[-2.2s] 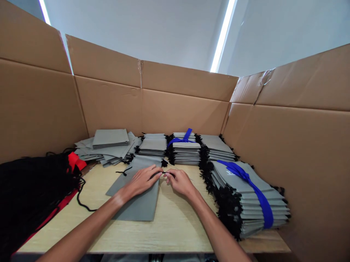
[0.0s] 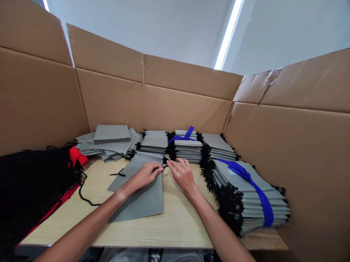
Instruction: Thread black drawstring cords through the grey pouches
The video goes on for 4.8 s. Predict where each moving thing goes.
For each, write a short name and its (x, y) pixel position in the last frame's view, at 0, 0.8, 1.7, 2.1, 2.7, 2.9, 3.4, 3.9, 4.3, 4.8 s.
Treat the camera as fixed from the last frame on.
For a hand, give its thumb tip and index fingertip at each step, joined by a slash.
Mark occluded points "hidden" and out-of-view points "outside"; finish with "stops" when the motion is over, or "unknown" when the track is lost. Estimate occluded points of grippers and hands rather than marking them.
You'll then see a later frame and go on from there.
grey INTEX pouch: (140, 195) (146, 190) (139, 194) (149, 196) (142, 199) (144, 200) (145, 196) (152, 198) (154, 197) (154, 195)
left hand: (164, 168)/(163, 173) (161, 167)/(166, 171) (165, 169)/(161, 173) (163, 165)/(164, 167) (164, 168)/(162, 174) (163, 169)/(163, 172) (161, 169)/(163, 171) (164, 167)/(164, 165) (164, 167)/(165, 168) (162, 166)/(166, 166)
right hand: (170, 168)/(165, 163) (165, 167)/(165, 178) (162, 170)/(166, 171) (165, 168)/(165, 168) (164, 171)/(165, 173) (164, 172)/(164, 174) (164, 170)/(163, 172) (166, 170)/(165, 171) stops

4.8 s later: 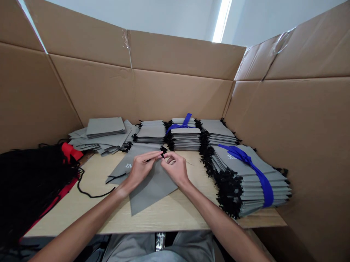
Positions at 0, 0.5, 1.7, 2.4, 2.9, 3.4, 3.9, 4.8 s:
grey INTEX pouch: (151, 185) (149, 183) (148, 187) (146, 186) (146, 187) (138, 194) (137, 202) (143, 197)
black drawstring cord: (162, 155) (159, 154) (162, 155) (160, 156) (160, 157) (161, 163) (165, 165) (162, 161)
left hand: (158, 156)/(163, 155) (154, 155)/(160, 154) (157, 155)/(160, 155) (155, 157)/(161, 156) (155, 158)/(160, 158) (161, 162)/(161, 164) (165, 165)/(165, 169) (161, 160)/(161, 162)
right hand: (162, 160)/(161, 159) (161, 157)/(160, 156) (161, 157)/(162, 157) (162, 160)/(162, 159) (160, 161)/(160, 160) (162, 166)/(163, 166) (166, 167)/(167, 168) (161, 162)/(163, 163)

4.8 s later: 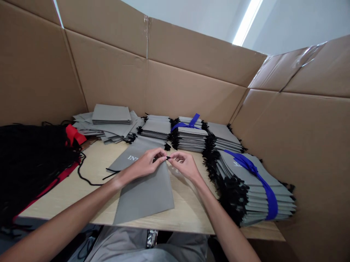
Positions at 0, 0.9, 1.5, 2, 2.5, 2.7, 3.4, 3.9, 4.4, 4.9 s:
grey INTEX pouch: (145, 191) (149, 183) (142, 184) (144, 196) (144, 194) (150, 193) (154, 191) (155, 189) (154, 191) (148, 199)
left hand: (167, 157)/(166, 159) (163, 153)/(167, 154) (164, 155)/(167, 158) (170, 161)/(168, 164) (169, 156)/(166, 157) (169, 155)/(165, 156) (169, 160)/(175, 156) (168, 157)/(170, 153) (170, 159)/(169, 157) (171, 161)/(165, 167)

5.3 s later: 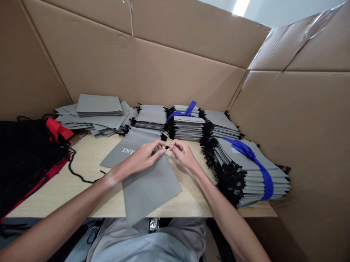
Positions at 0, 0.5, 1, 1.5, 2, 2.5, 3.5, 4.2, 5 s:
grey INTEX pouch: (149, 186) (143, 190) (147, 186) (149, 187) (147, 194) (146, 194) (149, 192) (144, 195) (143, 192)
black drawstring cord: (167, 148) (165, 149) (165, 148) (165, 148) (165, 153) (165, 155) (166, 150) stops
left hand: (167, 150)/(169, 148) (168, 151)/(166, 153) (166, 150)/(162, 155) (166, 150)/(164, 155) (168, 154)/(163, 160) (166, 156)/(162, 161) (165, 151)/(159, 157) (166, 152)/(163, 156) (165, 153)/(162, 155)
right hand: (169, 145)/(171, 152) (167, 146)/(168, 153) (167, 145)/(168, 154) (163, 151)/(163, 146) (164, 156)/(166, 155) (167, 158)/(168, 154) (170, 148)/(170, 152) (166, 151)/(168, 155) (170, 143)/(169, 155)

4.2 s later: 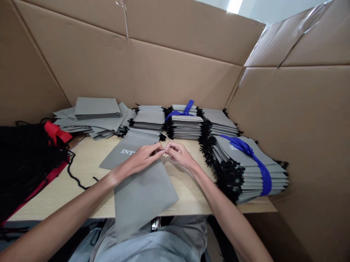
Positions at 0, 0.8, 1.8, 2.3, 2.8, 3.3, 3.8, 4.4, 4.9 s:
grey INTEX pouch: (144, 194) (143, 192) (149, 179) (135, 165) (138, 169) (136, 172) (133, 174) (130, 174) (133, 176)
black drawstring cord: (165, 151) (164, 150) (160, 145) (162, 147) (157, 146) (159, 150) (160, 147) (157, 143) (157, 144)
left hand: (164, 152)/(162, 156) (163, 153)/(161, 154) (161, 143)/(159, 147) (92, 107)/(91, 123) (149, 150)/(152, 148) (159, 152)/(160, 152) (162, 149)/(157, 156) (158, 143)/(158, 149) (160, 144)/(157, 150)
right hand: (164, 150)/(166, 155) (168, 143)/(167, 155) (173, 137)/(169, 147) (181, 134)/(177, 140) (159, 151)/(157, 147) (160, 152)/(160, 152) (161, 150)/(159, 146) (158, 148)/(156, 153) (155, 150)/(162, 145)

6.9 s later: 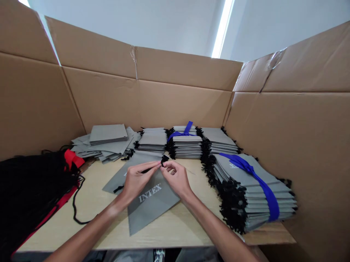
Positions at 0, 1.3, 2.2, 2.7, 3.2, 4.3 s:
grey INTEX pouch: (150, 198) (143, 207) (146, 201) (145, 199) (140, 206) (144, 207)
black drawstring cord: (162, 163) (161, 168) (160, 167) (158, 166) (161, 171) (163, 168)
left hand: (157, 166)/(160, 164) (160, 169)/(160, 172) (155, 166)/(160, 167) (156, 165)/(159, 168) (158, 168)/(161, 171) (160, 167)/(161, 166)
right hand: (161, 168)/(160, 168) (162, 175)/(161, 173) (162, 172)/(159, 170) (164, 169)/(158, 168) (163, 175)/(160, 174) (165, 170)/(164, 172)

